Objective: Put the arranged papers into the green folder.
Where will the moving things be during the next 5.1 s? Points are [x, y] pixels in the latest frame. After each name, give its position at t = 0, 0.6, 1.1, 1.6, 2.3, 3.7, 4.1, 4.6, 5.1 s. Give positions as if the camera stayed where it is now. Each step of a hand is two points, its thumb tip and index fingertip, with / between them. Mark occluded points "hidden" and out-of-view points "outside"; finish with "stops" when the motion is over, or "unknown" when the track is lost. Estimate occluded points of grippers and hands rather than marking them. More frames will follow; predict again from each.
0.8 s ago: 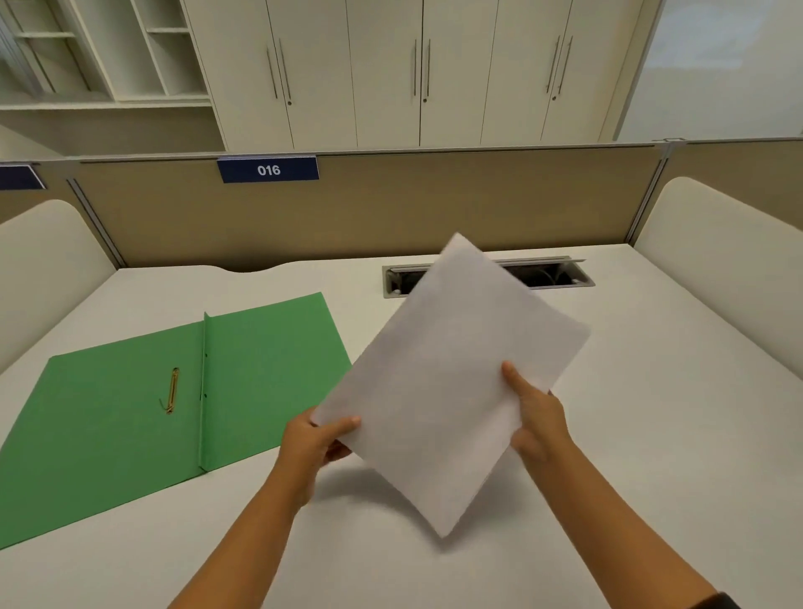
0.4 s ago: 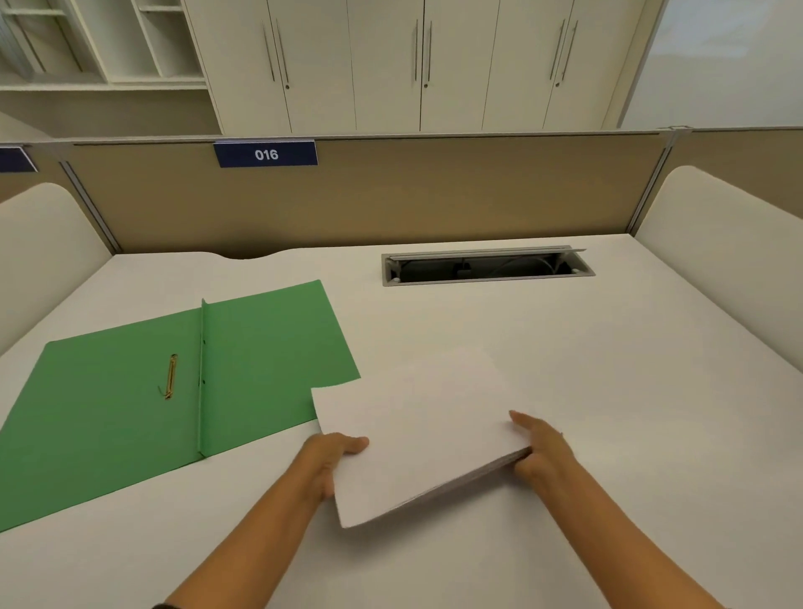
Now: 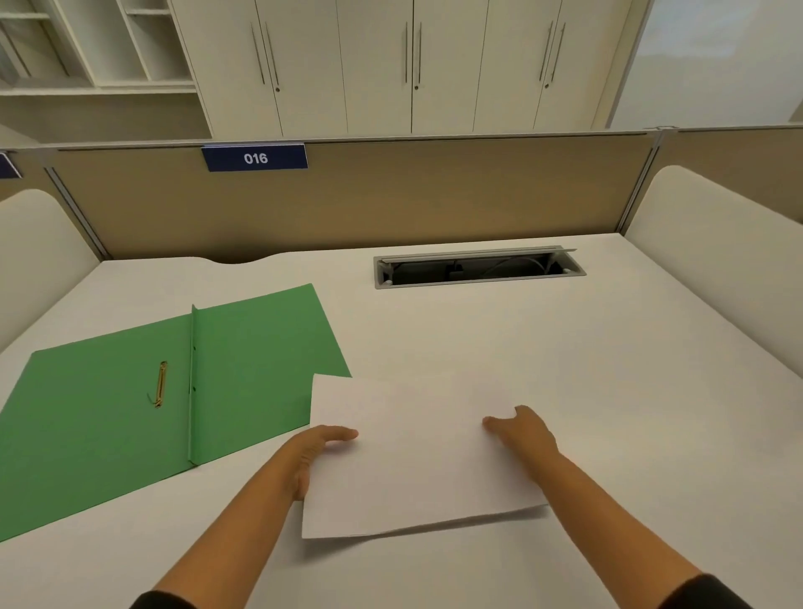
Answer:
stack of white papers: [420, 452] [424, 389] [419, 392] [428, 431] [423, 417] [427, 360] [428, 358] [451, 386] [453, 391]
left hand: [363, 443]/[355, 447] [356, 408]/[346, 375] [355, 422]/[345, 390] [363, 452]/[365, 448] [392, 449]/[384, 438] [386, 391]/[388, 374] [386, 388]/[387, 379] [311, 352]/[307, 356] [188, 393]/[186, 394]
right hand: [486, 418]/[512, 412] [491, 386]/[494, 356] [484, 408]/[485, 377] [499, 427]/[493, 412] [439, 433]/[441, 430] [463, 372]/[467, 349] [460, 380]/[463, 357] [482, 388]/[484, 391] [481, 396]/[483, 398]

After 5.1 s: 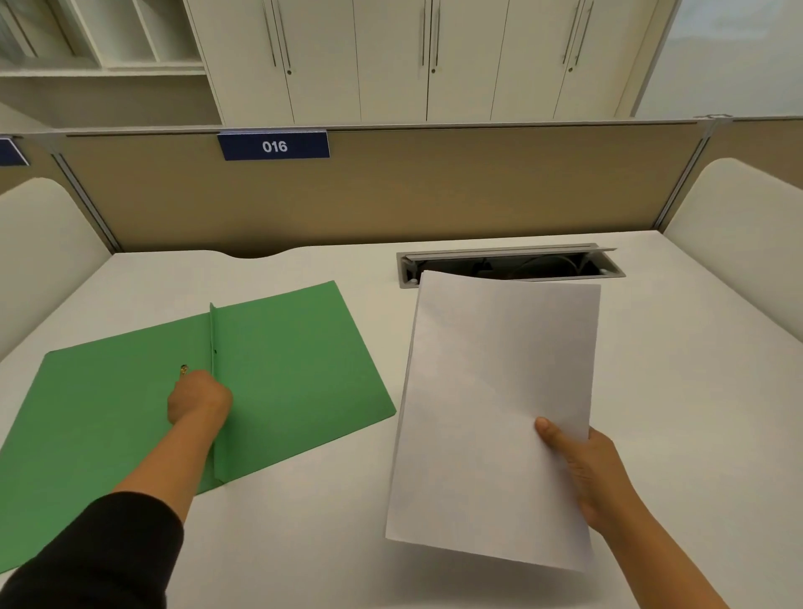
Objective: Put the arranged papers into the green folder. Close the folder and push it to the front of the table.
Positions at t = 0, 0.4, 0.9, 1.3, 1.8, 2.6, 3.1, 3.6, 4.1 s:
stack of white papers: [499, 412] [515, 400] [519, 454] [516, 454] [515, 452] [516, 452] [516, 452] [516, 452] hidden
green folder: [218, 387] [343, 415] [435, 459] [433, 458] [433, 458] [436, 465] [437, 467] [556, 448] [543, 467]
left hand: [208, 403]/[205, 403] [341, 404]/[343, 404] [426, 453]/[433, 460] [492, 562]/[467, 445] [468, 565]/[472, 457] [312, 426]/[263, 411] [269, 386]/[255, 398] [504, 456]/[496, 433] [488, 515]/[475, 445]
right hand: [545, 428]/[534, 420] [551, 408]/[552, 408] [560, 442]/[573, 443] [553, 445]/[566, 443] [574, 433]/[592, 435] [595, 467]/[618, 451] [601, 461]/[616, 454] [664, 429]/[604, 462] [617, 506]/[599, 487]

